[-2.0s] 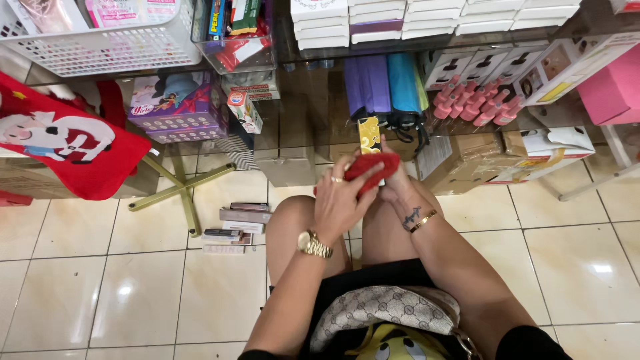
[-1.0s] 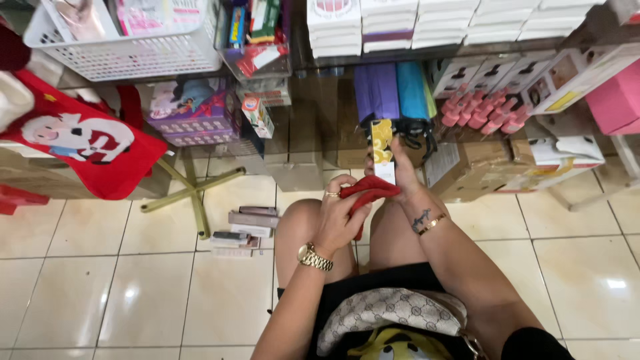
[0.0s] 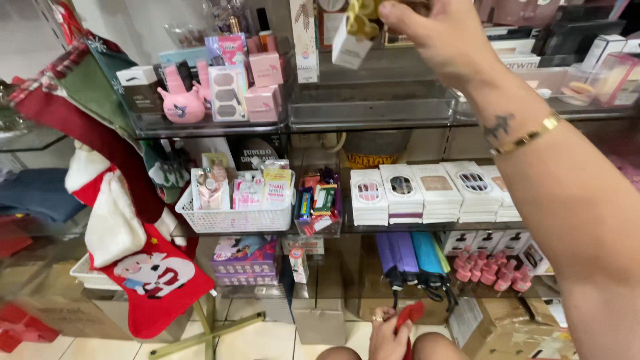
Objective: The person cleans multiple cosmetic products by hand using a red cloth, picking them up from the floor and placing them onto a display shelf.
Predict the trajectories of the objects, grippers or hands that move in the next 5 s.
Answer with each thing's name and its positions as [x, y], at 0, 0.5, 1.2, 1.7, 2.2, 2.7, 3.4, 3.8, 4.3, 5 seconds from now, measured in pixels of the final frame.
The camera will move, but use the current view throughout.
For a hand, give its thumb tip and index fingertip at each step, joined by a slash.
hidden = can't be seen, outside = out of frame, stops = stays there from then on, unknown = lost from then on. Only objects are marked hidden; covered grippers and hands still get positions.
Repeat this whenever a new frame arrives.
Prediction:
red cloth: [408, 319] [409, 319] [411, 318] [412, 317] [406, 333] [407, 346] [426, 329] [410, 349] [390, 327] [422, 336]
yellow and white cosmetic box: [356, 32] [336, 32] [328, 41] [330, 44] hidden hidden hidden hidden hidden hidden
white floral cosmetic box: [298, 264] [298, 264] [298, 264] [298, 264] [298, 264] [298, 264] [299, 263] [329, 267] [412, 301] [416, 303]
left hand: [410, 325]/[411, 319] [410, 330]/[409, 327] [407, 332]/[412, 329] [410, 329]/[411, 325] [408, 331]/[410, 326] [420, 347]/[416, 347] [419, 345]/[416, 350] [427, 351]/[423, 351] [390, 327]/[392, 329] outside/[431, 343]
right hand: [378, 17]/outside [340, 14]/[341, 4] [331, 27]/[330, 20] [338, 27]/[342, 22] [373, 130]/[381, 139] [311, 291]/[309, 274] [290, 275]/[299, 251] [324, 264]/[329, 255] [422, 287]/[402, 298] [429, 300]/[406, 308]

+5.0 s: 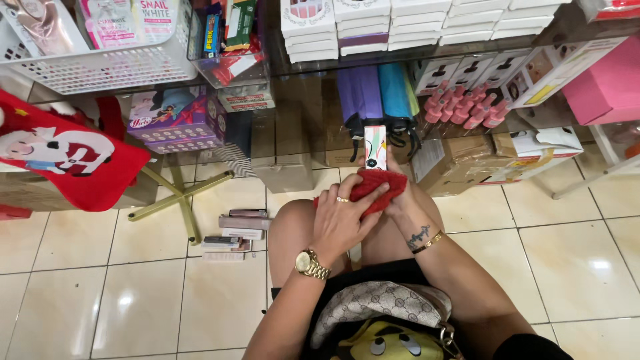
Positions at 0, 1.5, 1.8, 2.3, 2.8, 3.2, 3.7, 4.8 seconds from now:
red cloth: [376, 187] [366, 175] [357, 138] [364, 198] [365, 194] [352, 140] [369, 194] [358, 180]
white floral cosmetic box: [375, 152] [369, 161] [366, 173] [367, 160] [361, 160] [361, 174] [363, 161] [361, 159]
left hand: [380, 217]/[385, 192] [372, 201]/[375, 180] [364, 168]/[369, 143] [365, 227]/[371, 205] [369, 219]/[374, 197] [357, 166]/[361, 143] [370, 223]/[379, 201] [363, 206]/[363, 187]
right hand: [388, 147]/[363, 159] [384, 155]/[362, 163] [372, 157]/[355, 165] [382, 153]/[356, 159] [375, 157]/[354, 166] [367, 159]/[352, 170] [372, 157]/[347, 171] [373, 155]/[349, 159]

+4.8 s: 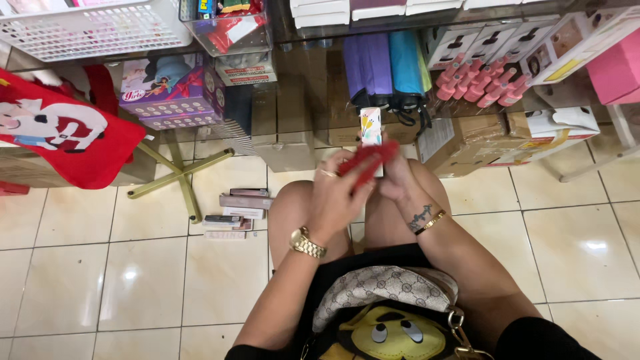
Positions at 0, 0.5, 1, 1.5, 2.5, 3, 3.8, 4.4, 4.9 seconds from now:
red cloth: [368, 161] [366, 116] [381, 169] [344, 117] [341, 123] [378, 157] [372, 163] [380, 133] [384, 129]
white floral cosmetic box: [371, 138] [374, 154] [380, 134] [357, 151] [366, 148] [376, 120] [376, 120] [385, 116] [380, 109]
left hand: [372, 188]/[373, 168] [373, 143]/[374, 123] [382, 198]/[387, 179] [352, 149]/[348, 130] [345, 129]/[346, 128] [383, 187]/[383, 164] [380, 195]/[386, 172] [388, 164]/[388, 143] [393, 164]/[392, 141]
right hand: [383, 135]/[357, 138] [379, 136]/[369, 141] [397, 134]/[370, 140] [350, 165]/[356, 134] [372, 143]/[356, 136] [388, 122]/[363, 130] [388, 119]/[361, 132] [398, 111]/[374, 125] [394, 107]/[374, 120]

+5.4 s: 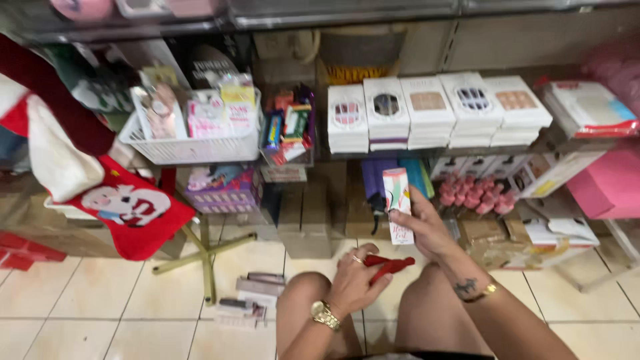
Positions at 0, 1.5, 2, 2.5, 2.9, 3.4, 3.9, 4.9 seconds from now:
red cloth: [388, 266] hidden hidden [416, 270] stops
white floral cosmetic box: [398, 206] outside stops
right hand: [392, 221]/[392, 193] outside outside outside outside outside outside outside

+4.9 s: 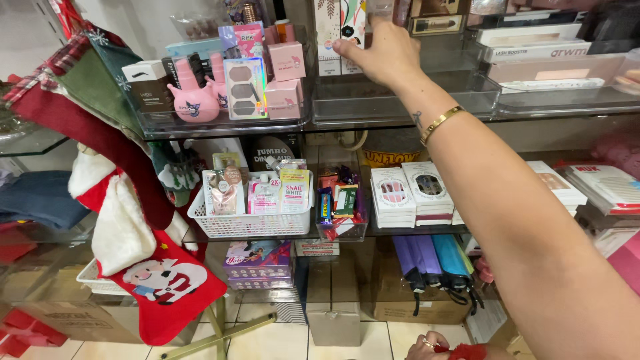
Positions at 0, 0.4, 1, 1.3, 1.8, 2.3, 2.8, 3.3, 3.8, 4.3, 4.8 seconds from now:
left hand: outside outside outside outside outside/[448, 356] outside outside outside outside/[448, 359] outside outside
right hand: [335, 46]/[359, 40] [336, 49]/[352, 49] [342, 49]/[366, 68] [354, 54]/[370, 77] [351, 53]/[366, 82] [351, 53]/[371, 84] [351, 52]/[367, 77] [351, 53]/[363, 72] [356, 53]/[360, 70] [355, 54]/[365, 71] [357, 54]/[360, 69]

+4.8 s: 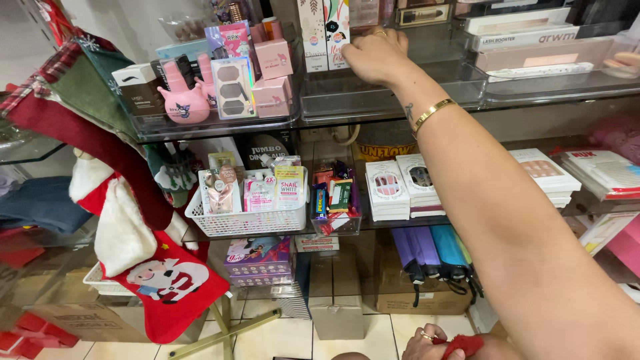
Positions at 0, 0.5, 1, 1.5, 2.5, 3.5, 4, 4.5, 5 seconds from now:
white floral cosmetic box: [337, 31] [338, 30] [337, 31] [341, 51] stops
left hand: [463, 355]/[450, 354] [461, 352]/[453, 359] [461, 352]/[453, 358] [461, 352]/[448, 349] [462, 350]/[456, 359] outside outside outside outside
right hand: [346, 50]/[351, 65] [347, 42]/[356, 43] [344, 42]/[354, 55] [347, 45]/[352, 63] outside/[404, 11] outside/[513, 331] outside/[498, 343] outside/[498, 344] outside/[501, 347]

